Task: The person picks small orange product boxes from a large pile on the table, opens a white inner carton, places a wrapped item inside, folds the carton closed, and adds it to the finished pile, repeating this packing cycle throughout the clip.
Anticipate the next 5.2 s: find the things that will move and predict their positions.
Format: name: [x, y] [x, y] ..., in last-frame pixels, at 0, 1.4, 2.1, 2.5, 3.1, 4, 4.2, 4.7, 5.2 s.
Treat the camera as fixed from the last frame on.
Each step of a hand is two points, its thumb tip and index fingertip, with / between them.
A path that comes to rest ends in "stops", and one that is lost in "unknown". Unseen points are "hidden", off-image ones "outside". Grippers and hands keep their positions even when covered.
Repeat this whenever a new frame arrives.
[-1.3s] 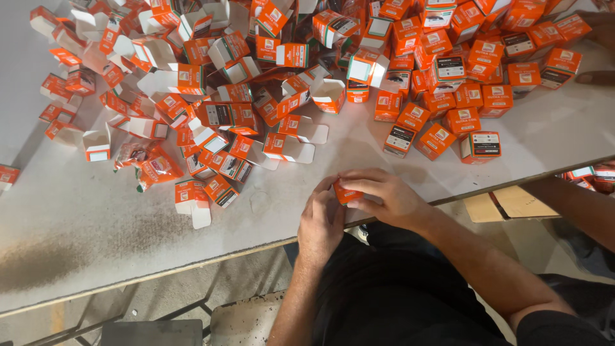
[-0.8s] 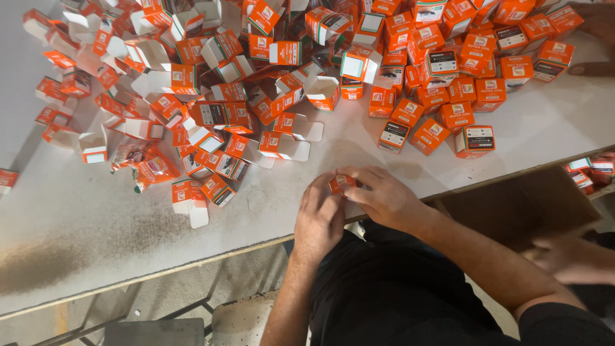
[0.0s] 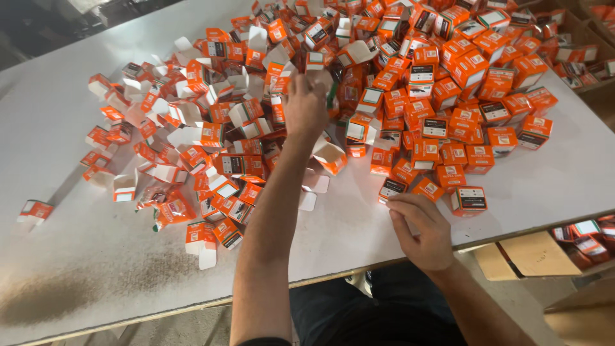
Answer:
small orange box with white flaps: [330, 157] [351, 220] [345, 232] [337, 230] [343, 233] [346, 227] [346, 228] [349, 236] [391, 185]
orange plastic-wrapped item: [327, 91] [385, 228] [381, 228] [343, 230] [344, 239] hidden hidden hidden hidden
left hand: [321, 99]/[321, 94] [338, 246]/[346, 235] [351, 248]/[334, 228] [348, 254]/[331, 218] [350, 251]/[335, 224] [347, 248]/[345, 233] [351, 250]/[345, 237] [353, 250]/[334, 236] [339, 170]/[341, 161]
right hand: [392, 211]/[392, 202] [366, 241]/[379, 209] [365, 227]/[379, 203] [353, 250]/[342, 227] [358, 241]/[343, 232] [353, 250]/[349, 227] [354, 236]/[350, 227] [352, 246]/[344, 233] [393, 216]/[389, 191]

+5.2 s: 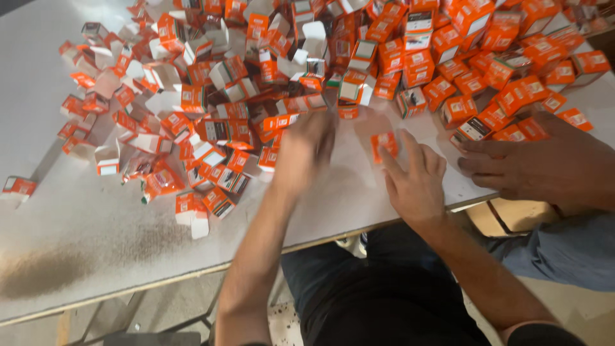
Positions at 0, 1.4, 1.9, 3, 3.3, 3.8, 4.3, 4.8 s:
small orange box with white flaps: [384, 146] [378, 107] stops
small orange box with white flaps: [357, 88] [348, 89] [327, 172] [341, 191] [339, 189] [340, 192] [340, 191] [342, 185]
orange plastic-wrapped item: hidden [405, 172] [380, 198] [376, 184] [353, 193] [342, 196] [340, 197] [344, 189]
left hand: [330, 132]/[331, 121] [345, 102]/[360, 68] [323, 168]/[321, 159] [351, 209]/[330, 180] [352, 208]/[331, 177] [350, 208]/[332, 181] [347, 208]/[333, 190] [340, 208]/[338, 187]
right hand: [387, 178]/[382, 152] [408, 156]/[399, 140] [372, 203]/[365, 196] [369, 197]/[373, 169] [363, 211]/[352, 193] [343, 196]/[341, 186] [346, 205]/[339, 193] [352, 199]/[346, 179]

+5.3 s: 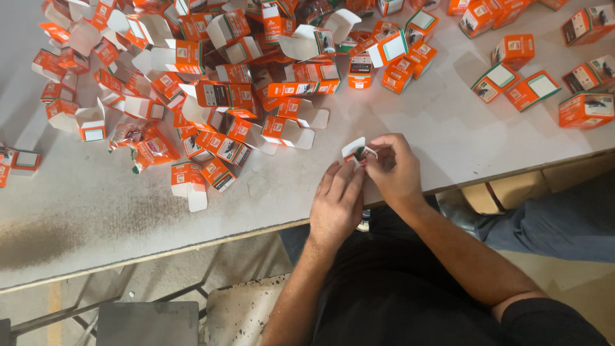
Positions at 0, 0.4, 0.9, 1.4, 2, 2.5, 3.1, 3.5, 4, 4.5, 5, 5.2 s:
small orange box with white flaps: [358, 156] [352, 156] [361, 172] [357, 170] [425, 98] [432, 78] [432, 78] hidden hidden hidden hidden hidden
small orange box with white flaps: [241, 50] [241, 50] [241, 50] [241, 50] [229, 29] [236, 10] [314, 74] [356, 151] [356, 178] [357, 176] [359, 172] [359, 171]
orange plastic-wrapped item: hidden hidden hidden hidden hidden [313, 23] [415, 147] [416, 159] [377, 162] [377, 158] [412, 151] [405, 158]
left hand: [356, 190]/[362, 165] [359, 182]/[355, 166] [356, 186]/[340, 174] [359, 189]/[357, 175] [259, 55]/[260, 54] [286, 53]/[285, 50] [327, 96]/[308, 71] [351, 150]/[359, 131] [339, 194]/[365, 178] [352, 200]/[344, 180] [360, 190]/[348, 167] [359, 189]/[347, 164]
right hand: [366, 158]/[372, 145] [363, 176]/[358, 160] [369, 186]/[358, 169] [365, 187]/[358, 174] [403, 146]/[406, 120] [365, 156]/[379, 118] [409, 148]/[406, 134] [400, 161]/[406, 156] [373, 166]/[366, 146] [373, 162]/[366, 149] [406, 146]/[401, 137] [403, 150]/[393, 139]

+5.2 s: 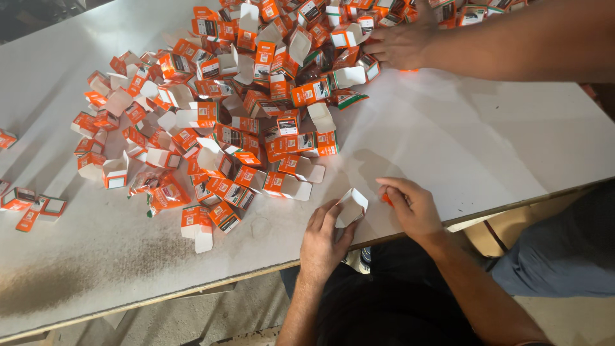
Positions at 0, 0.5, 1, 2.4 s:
small orange box with white flaps: [350, 208] [347, 204] [335, 205] [378, 199]
orange plastic-wrapped item: [392, 196] [388, 187] [348, 202] [385, 197]
left hand: [352, 225]/[339, 202] [354, 225]/[334, 189] [351, 228]/[334, 190] [306, 311]/[310, 296]
right hand: [390, 189]/[380, 179] [379, 207]/[387, 180] [362, 221]/[343, 204] [376, 214]/[377, 193]

